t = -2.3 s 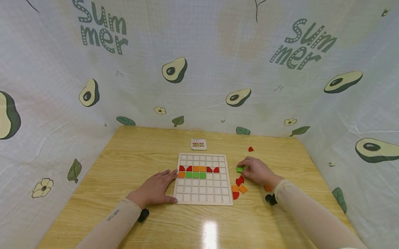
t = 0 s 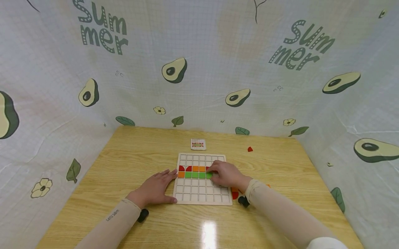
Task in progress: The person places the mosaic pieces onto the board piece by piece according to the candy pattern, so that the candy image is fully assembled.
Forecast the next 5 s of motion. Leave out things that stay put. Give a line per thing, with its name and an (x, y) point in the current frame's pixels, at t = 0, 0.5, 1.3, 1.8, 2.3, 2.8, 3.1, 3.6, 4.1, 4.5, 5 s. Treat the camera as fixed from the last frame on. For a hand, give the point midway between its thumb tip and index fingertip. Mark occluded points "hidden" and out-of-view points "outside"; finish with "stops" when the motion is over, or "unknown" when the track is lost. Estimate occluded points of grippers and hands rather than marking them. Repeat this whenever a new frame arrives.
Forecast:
orange square tile: (269, 185) (269, 185) (269, 185) (269, 185) (267, 187) (267, 187) (263, 183) (229, 172) (218, 176) stops
right hand: (211, 177) (229, 172) (246, 175) (267, 185) (270, 190) (270, 189) (266, 185) (232, 175) (219, 177) stops

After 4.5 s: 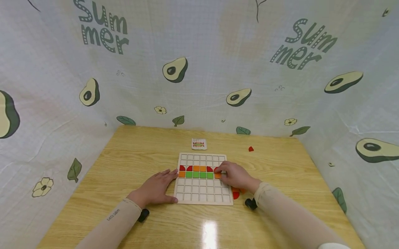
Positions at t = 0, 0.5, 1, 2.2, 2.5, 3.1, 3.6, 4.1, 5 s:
right hand: (219, 177) (218, 178) (220, 177) (244, 180) stops

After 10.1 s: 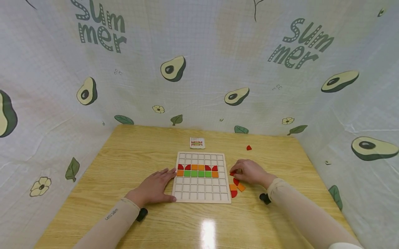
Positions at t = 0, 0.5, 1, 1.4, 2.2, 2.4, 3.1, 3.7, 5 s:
red quarter-circle tile: (233, 173) (230, 174) (231, 173) (230, 173) (209, 171) (200, 171) (181, 180) stops
right hand: (234, 176) (231, 178) (231, 177) (231, 176) (209, 174) (200, 176) (180, 182) (177, 181) (222, 176)

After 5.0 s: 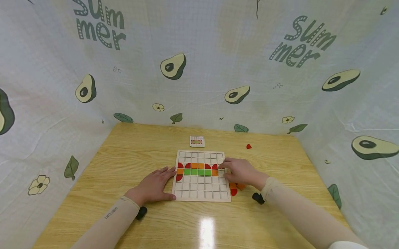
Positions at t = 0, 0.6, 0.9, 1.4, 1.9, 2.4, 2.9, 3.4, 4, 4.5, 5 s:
red quarter-circle tile: hidden (237, 178) (238, 174) (238, 175) (237, 173) (234, 169) (217, 169) (195, 174) (187, 178) stops
right hand: (222, 175) (237, 180) (237, 180) (239, 180) (239, 178) (235, 173) (218, 172) (195, 177) (185, 181) (185, 181) (197, 178)

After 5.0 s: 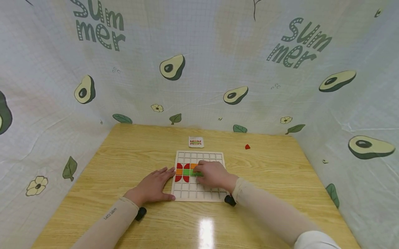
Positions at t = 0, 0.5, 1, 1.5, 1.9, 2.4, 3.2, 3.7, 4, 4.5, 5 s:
orange square tile: (241, 186) (241, 186) (241, 187) (241, 187) (242, 187) (242, 183) (226, 174) (202, 175) (195, 177) stops
right hand: (196, 179) (231, 178) (242, 191) (242, 190) (243, 190) (244, 186) (226, 178) (201, 178) (195, 180) (192, 182) (191, 182)

